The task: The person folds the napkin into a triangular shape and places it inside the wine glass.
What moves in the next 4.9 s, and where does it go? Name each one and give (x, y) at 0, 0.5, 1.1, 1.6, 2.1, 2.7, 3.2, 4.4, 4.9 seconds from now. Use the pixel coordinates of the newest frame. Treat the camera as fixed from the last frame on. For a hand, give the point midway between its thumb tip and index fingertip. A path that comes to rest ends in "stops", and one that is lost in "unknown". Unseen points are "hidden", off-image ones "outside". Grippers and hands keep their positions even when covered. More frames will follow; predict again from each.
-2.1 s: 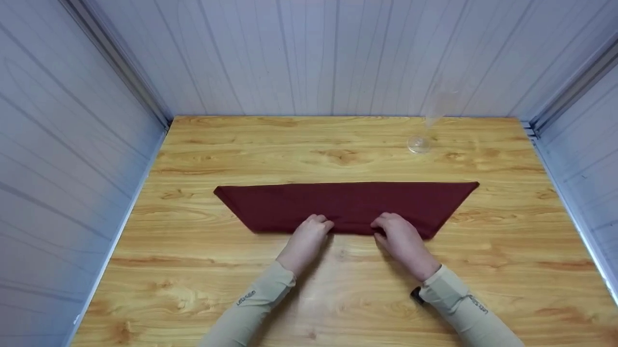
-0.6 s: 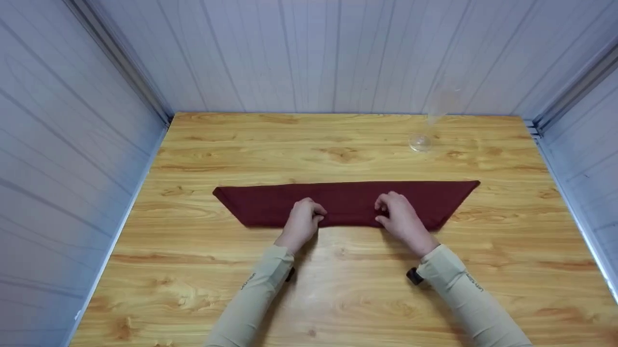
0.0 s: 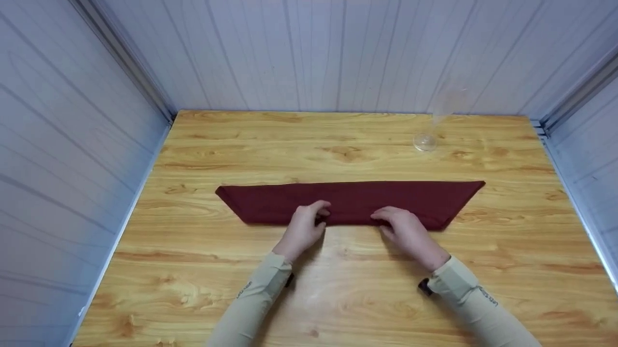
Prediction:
left hand: (325, 212) (325, 218) (322, 220) (321, 212) (318, 208) (312, 215) (308, 213) (299, 216) (295, 212)
right hand: (372, 220) (373, 218) (374, 220) (374, 214) (375, 211) (376, 218) (377, 216) (379, 212) (379, 208)

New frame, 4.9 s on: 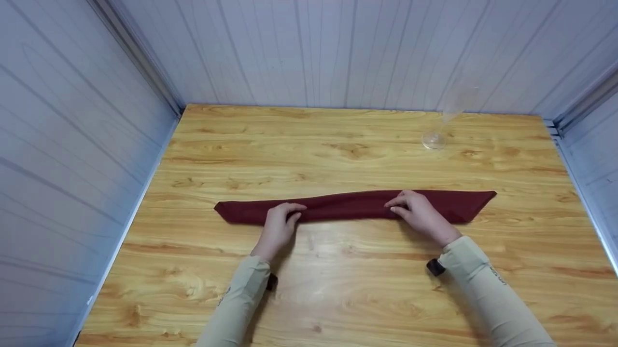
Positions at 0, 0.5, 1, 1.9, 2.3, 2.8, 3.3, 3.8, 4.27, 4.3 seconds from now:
left hand: (300, 208) (298, 207) (292, 208) (286, 206) (290, 211) (300, 216) (302, 212) (300, 206) stops
right hand: (385, 206) (387, 204) (395, 206) (400, 211) (398, 214) (397, 214) (397, 215) (397, 207) stops

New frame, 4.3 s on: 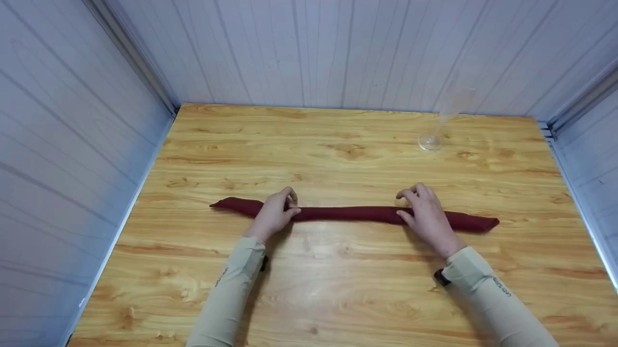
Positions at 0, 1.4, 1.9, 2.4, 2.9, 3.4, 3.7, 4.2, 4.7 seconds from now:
burgundy cloth napkin: (353, 213) (353, 212) (353, 212) (355, 213) (354, 213) (357, 214) (358, 214) (359, 218) (365, 208)
left hand: (296, 205) (336, 207) (345, 202) (348, 207) (346, 212) (350, 213) (352, 213) (354, 216) (362, 206)
right hand: (393, 204) (369, 211) (368, 210) (371, 209) (372, 210) (372, 212) (372, 213) (373, 215) (377, 212)

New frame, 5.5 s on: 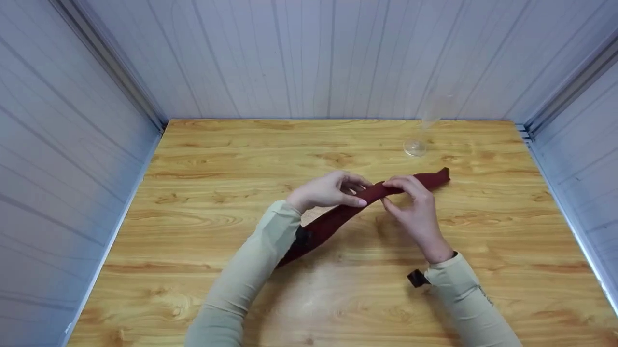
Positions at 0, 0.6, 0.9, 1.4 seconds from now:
left hand: (367, 195) (363, 197) (365, 192) (369, 172)
right hand: (379, 190) (381, 178) (382, 170) (382, 149)

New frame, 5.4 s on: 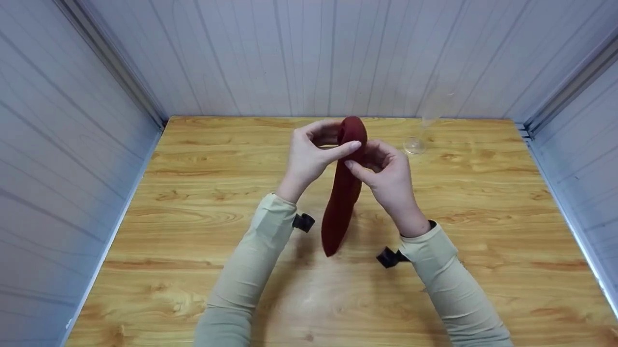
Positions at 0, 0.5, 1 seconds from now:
right hand: (347, 153) (346, 158) (346, 169)

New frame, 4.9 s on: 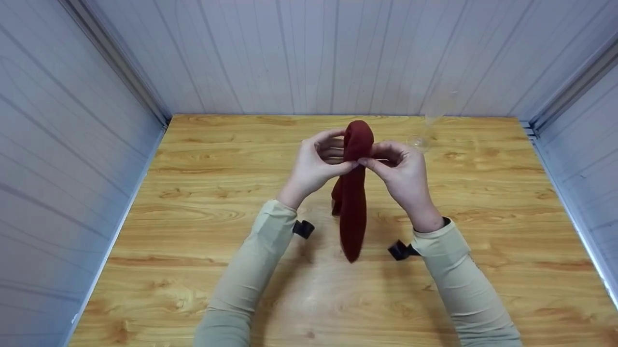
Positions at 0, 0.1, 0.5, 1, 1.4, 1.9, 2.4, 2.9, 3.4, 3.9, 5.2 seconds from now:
burgundy cloth napkin: (352, 185) (353, 185) (352, 185) (349, 176) (351, 175) (355, 182) (356, 188) (357, 177) (359, 165) (354, 161) (347, 154)
left hand: (350, 146) (350, 146) (349, 146) (348, 145) (351, 153) (351, 170) (351, 174) (344, 174) (346, 173) (350, 178) (343, 170)
right hand: (360, 154) (360, 154) (362, 155) (366, 173) (366, 168) (364, 163) (358, 171) (355, 174) stops

